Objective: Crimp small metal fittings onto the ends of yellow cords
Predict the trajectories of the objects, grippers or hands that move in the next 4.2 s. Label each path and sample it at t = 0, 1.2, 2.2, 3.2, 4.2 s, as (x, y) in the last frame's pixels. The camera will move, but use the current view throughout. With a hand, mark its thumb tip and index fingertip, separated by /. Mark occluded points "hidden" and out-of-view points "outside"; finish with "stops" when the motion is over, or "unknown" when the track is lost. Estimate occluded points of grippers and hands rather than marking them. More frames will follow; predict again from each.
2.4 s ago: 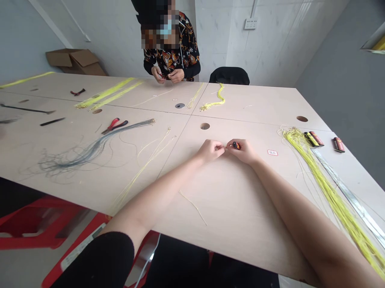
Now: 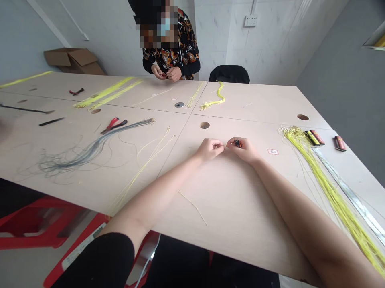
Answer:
small black and orange hand tool: (237, 144) (237, 144) (237, 141) (229, 142) (231, 145)
left hand: (224, 147)/(222, 153) (224, 150)/(222, 154) (225, 147)/(223, 153) (220, 139)/(218, 145) (217, 136)/(215, 142)
right hand: (229, 146)/(228, 148) (230, 147)/(228, 149) (231, 145)/(230, 147) (221, 145)/(230, 152) (218, 144)/(219, 154)

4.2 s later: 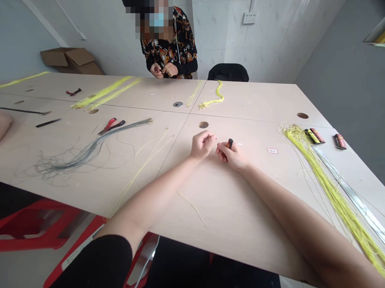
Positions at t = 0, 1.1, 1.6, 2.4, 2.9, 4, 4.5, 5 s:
left hand: (216, 135)/(214, 142) (219, 138)/(216, 144) (221, 140)/(217, 148) (221, 141)/(218, 147) (221, 141)/(218, 148) (222, 142)/(220, 147) (220, 139)/(217, 146) (221, 142)/(218, 147)
right hand: (217, 143)/(218, 154) (222, 143)/(225, 155) (222, 147)/(228, 156) (224, 145)/(228, 152) (223, 145)/(227, 152) (223, 145)/(227, 152) (222, 142)/(226, 145) (223, 140)/(222, 141)

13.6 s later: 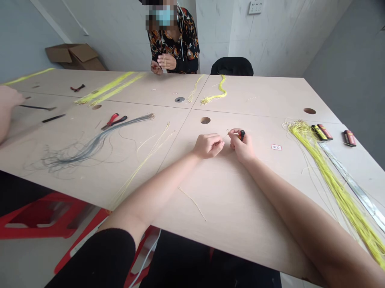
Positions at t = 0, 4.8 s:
single thin yellow cord: (187, 195) (180, 187)
left hand: (223, 143)/(217, 149) (189, 121)/(192, 127)

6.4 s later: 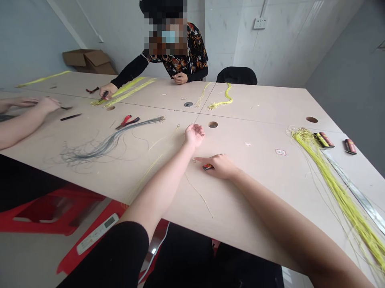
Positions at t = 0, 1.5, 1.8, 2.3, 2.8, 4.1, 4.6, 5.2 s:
small black and orange hand tool: (208, 166) (264, 140) (264, 141) (266, 141) (264, 141) (258, 143) (256, 149) (253, 152)
single thin yellow cord: (191, 185) (199, 191) stops
left hand: (194, 125)/(196, 127) (227, 145)/(227, 147) (231, 146)/(228, 147) (231, 146)/(229, 150) (231, 147)/(228, 150) (230, 147)/(232, 149) (236, 150)/(236, 154) (234, 151)/(237, 154)
right hand: (207, 167)/(195, 160) (251, 139)/(250, 141) (252, 140)/(257, 147) (253, 138)/(256, 147) (253, 136)/(257, 149) (245, 141)/(251, 151) (244, 153)/(241, 154) (244, 157)/(240, 157)

